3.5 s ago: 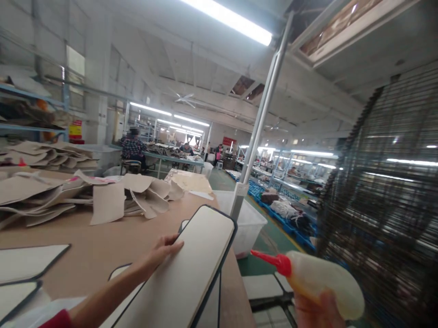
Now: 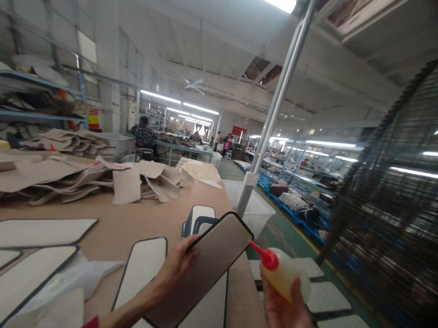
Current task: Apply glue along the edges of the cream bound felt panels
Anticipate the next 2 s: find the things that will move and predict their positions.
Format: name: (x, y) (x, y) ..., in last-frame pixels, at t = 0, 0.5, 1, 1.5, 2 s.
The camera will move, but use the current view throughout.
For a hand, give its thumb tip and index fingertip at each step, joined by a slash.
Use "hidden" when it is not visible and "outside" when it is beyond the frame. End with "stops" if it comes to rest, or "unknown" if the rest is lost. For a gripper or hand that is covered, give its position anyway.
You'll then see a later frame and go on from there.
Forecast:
glue squeeze bottle with red nozzle: (283, 274) (293, 266) (299, 271) (299, 281) (294, 319)
cream felt panel with dark binding: (200, 271) (214, 283) (215, 279) (220, 280) (261, 272)
left hand: (200, 252)/(205, 241) (221, 250)/(225, 242) (221, 245)/(224, 236) (228, 245)/(232, 238) (262, 264)/(263, 253)
right hand: (297, 276)/(285, 267) (288, 274)/(307, 264) (295, 279)/(317, 271) (295, 296)/(315, 287) outside/(326, 310)

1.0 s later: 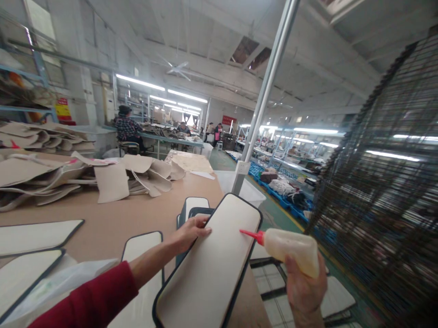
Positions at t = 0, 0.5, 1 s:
glue squeeze bottle with red nozzle: (288, 249) (288, 257) (283, 289)
cream felt panel with dark binding: (211, 264) (216, 264) (254, 253)
left hand: (215, 233)/(218, 225) (222, 233)/(226, 225) (255, 247)/(256, 236)
right hand: (285, 256)/(303, 247) (284, 270)/(302, 260) (298, 302)/(311, 278)

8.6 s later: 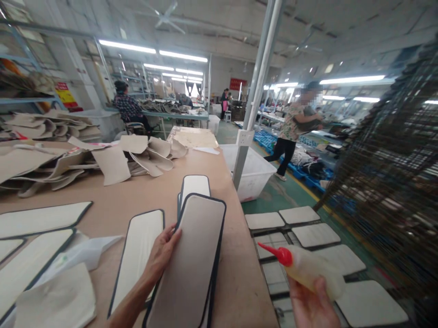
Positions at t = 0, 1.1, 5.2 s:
glue squeeze bottle with red nozzle: (310, 271) outside (435, 318)
cream felt panel with dark binding: (190, 262) (245, 281) (229, 257)
left hand: (186, 229)/(185, 227) (287, 275)/(294, 264) (246, 216)/(254, 209)
right hand: (322, 274)/(317, 264) outside/(421, 218) (402, 314)/outside

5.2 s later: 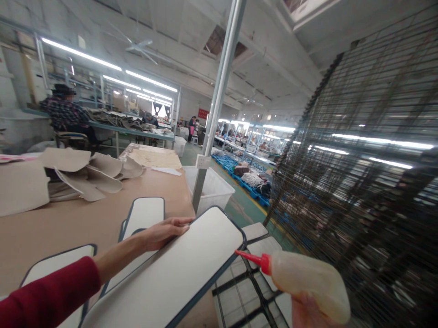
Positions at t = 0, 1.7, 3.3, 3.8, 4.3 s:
glue squeeze bottle with red nozzle: (307, 282) (289, 286) hidden hidden (281, 300)
cream felt panel with dark binding: (171, 275) (175, 279) (186, 246) (185, 233) (192, 228)
left hand: (192, 231)/(202, 224) (197, 220)/(200, 213) (189, 205)/(191, 199) (180, 202)/(180, 196) (176, 206)/(177, 199)
right hand: (294, 287)/(302, 297) (288, 295)/(293, 280) unknown

